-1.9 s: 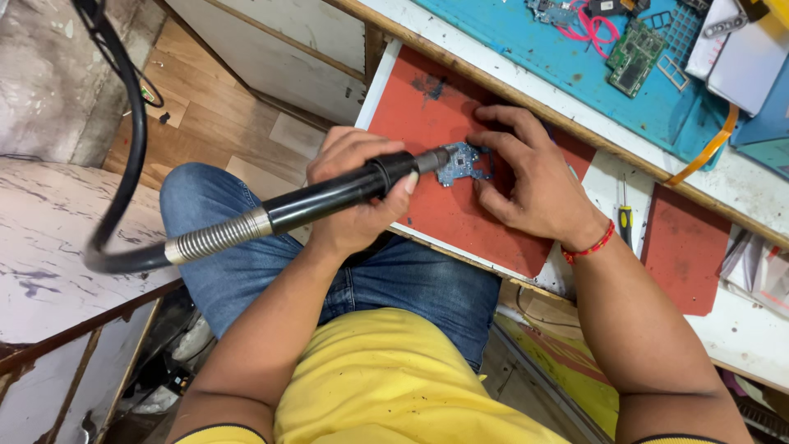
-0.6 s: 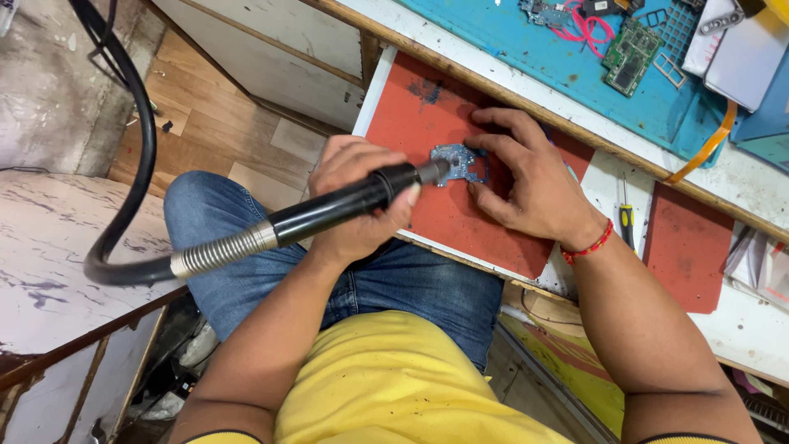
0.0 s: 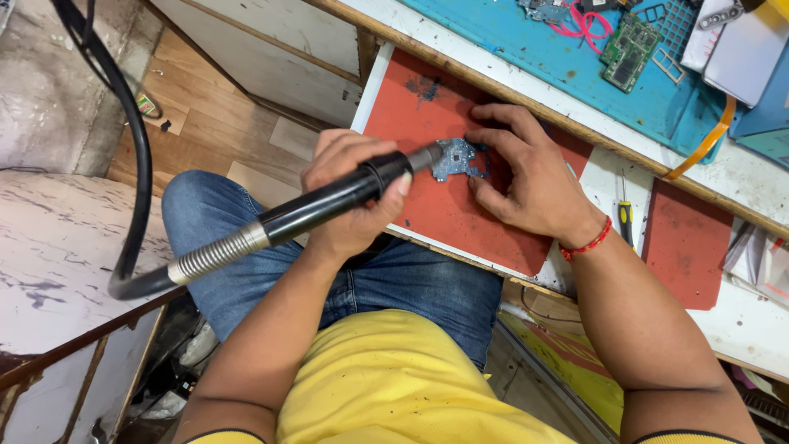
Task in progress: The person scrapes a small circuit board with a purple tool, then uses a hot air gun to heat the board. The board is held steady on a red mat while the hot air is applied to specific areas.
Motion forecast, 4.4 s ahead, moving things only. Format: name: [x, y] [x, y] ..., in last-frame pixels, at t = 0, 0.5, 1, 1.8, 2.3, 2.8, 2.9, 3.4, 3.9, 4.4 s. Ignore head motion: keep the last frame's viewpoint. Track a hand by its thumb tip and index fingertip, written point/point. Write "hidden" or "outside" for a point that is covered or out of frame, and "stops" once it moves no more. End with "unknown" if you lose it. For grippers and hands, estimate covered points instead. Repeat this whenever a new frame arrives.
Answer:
left hand: [409, 180]/[391, 150] [411, 182]/[399, 153] [416, 186]/[403, 160] [416, 201]/[404, 170] [406, 182]/[393, 155] [408, 179]/[387, 150] [417, 201]/[405, 170] [412, 192]/[396, 163] [414, 194]/[400, 162] [403, 178]/[385, 147]

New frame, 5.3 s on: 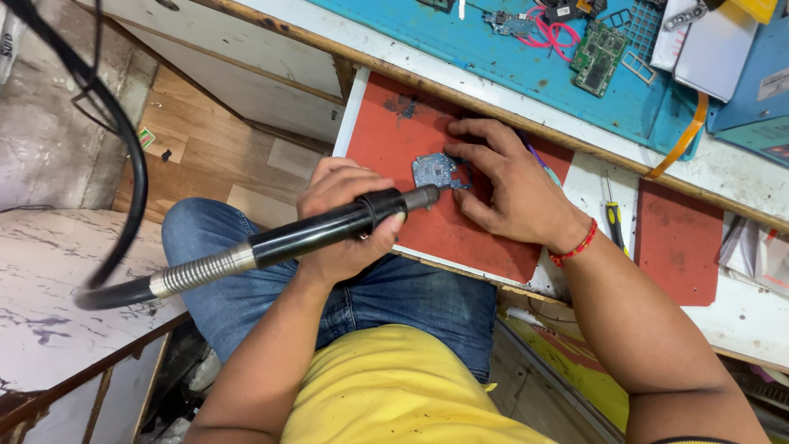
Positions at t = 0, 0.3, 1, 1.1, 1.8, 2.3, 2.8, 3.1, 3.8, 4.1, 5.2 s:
black hot air gun: [312, 232] [304, 228] [307, 234] [292, 229] [296, 229] [287, 223] [296, 228] [298, 227] [297, 227] [307, 228] [301, 233]
left hand: [402, 217]/[387, 185] [391, 197]/[374, 170] [396, 211]/[381, 181] [384, 189]/[362, 161] [385, 188]/[365, 162] [385, 191]/[365, 164] [382, 207]/[370, 175] [388, 199]/[371, 172] [389, 199]/[369, 170] [400, 215]/[387, 184] [388, 202]/[371, 174]

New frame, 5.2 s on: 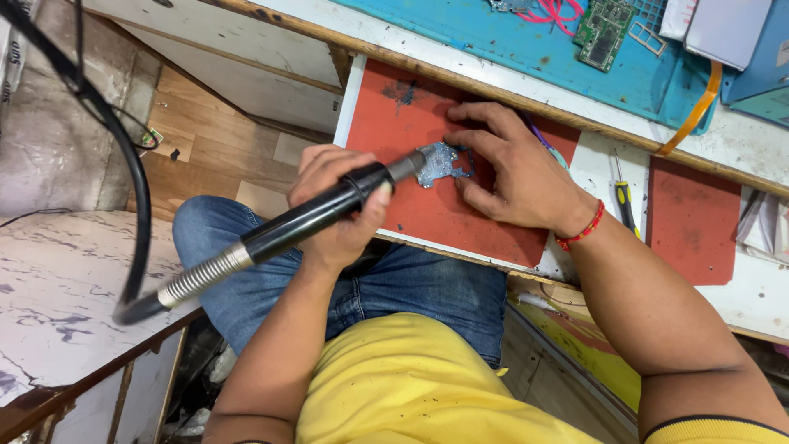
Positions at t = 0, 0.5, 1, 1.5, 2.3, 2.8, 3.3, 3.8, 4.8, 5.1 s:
black hot air gun: [302, 221] [303, 225] [302, 219] [296, 217] [303, 200] [306, 219] [308, 214] [309, 216] [308, 215] [318, 216]
left hand: [388, 186]/[370, 160] [396, 198]/[378, 171] [395, 205]/[384, 174] [384, 193]/[369, 164] [391, 182]/[378, 150] [398, 183]/[379, 153] [399, 189]/[380, 158] [401, 202]/[387, 174] [399, 192]/[385, 165] [403, 197]/[389, 165]

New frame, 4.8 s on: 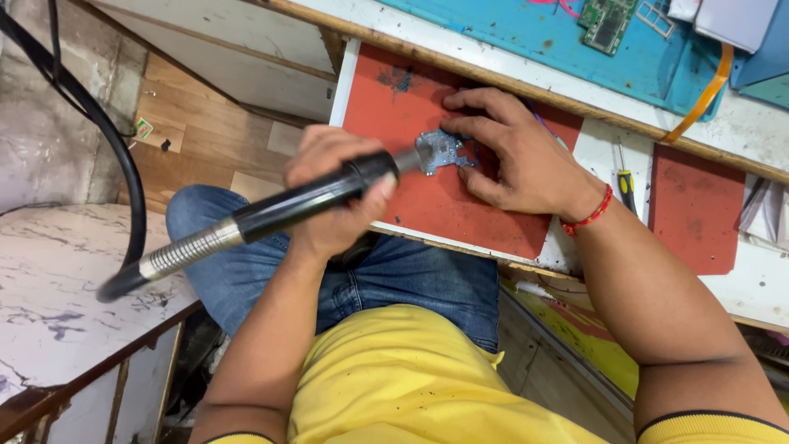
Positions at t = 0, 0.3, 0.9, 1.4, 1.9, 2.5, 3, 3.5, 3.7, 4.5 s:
left hand: [392, 179]/[378, 151] [396, 184]/[381, 152] [380, 161]/[359, 136] [378, 161]/[354, 133] [379, 168]/[360, 140] [386, 178]/[369, 150] [387, 170]/[367, 141] [384, 169]/[362, 137] [391, 179]/[372, 149] [398, 188]/[378, 158]

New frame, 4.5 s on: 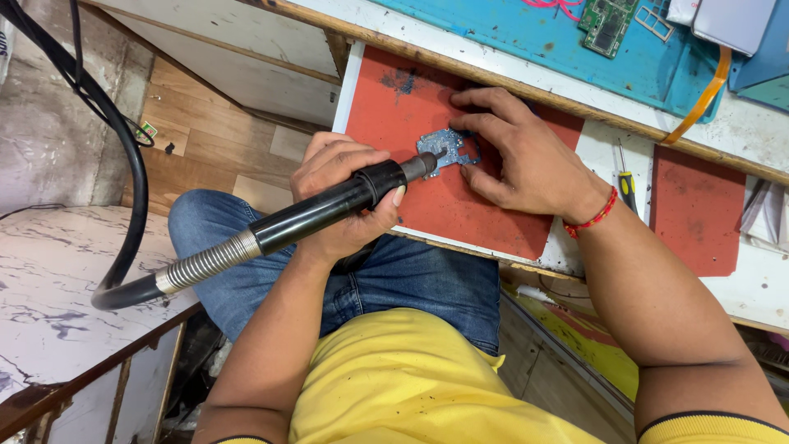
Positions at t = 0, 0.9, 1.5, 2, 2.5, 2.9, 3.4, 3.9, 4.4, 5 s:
black hot air gun: [311, 215] [307, 212] [316, 219] [311, 216] [295, 205] [316, 215] [311, 214] [305, 206] [301, 206] [310, 214]
left hand: [402, 188]/[383, 158] [398, 176]/[377, 145] [405, 201]/[388, 163] [399, 179]/[377, 150] [386, 169]/[364, 141] [403, 196]/[387, 162] [400, 186]/[383, 155] [393, 180]/[377, 150] [389, 170]/[370, 141] [399, 191]/[383, 159]

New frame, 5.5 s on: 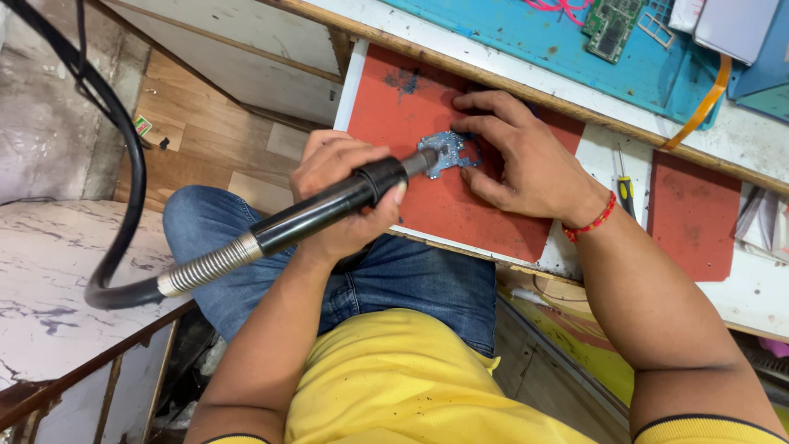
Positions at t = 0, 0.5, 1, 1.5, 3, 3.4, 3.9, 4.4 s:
left hand: [401, 186]/[383, 153] [394, 170]/[373, 141] [395, 171]/[374, 142] [394, 166]/[371, 137] [397, 169]/[377, 138] [411, 191]/[394, 154] [411, 193]/[398, 156] [404, 185]/[384, 151]

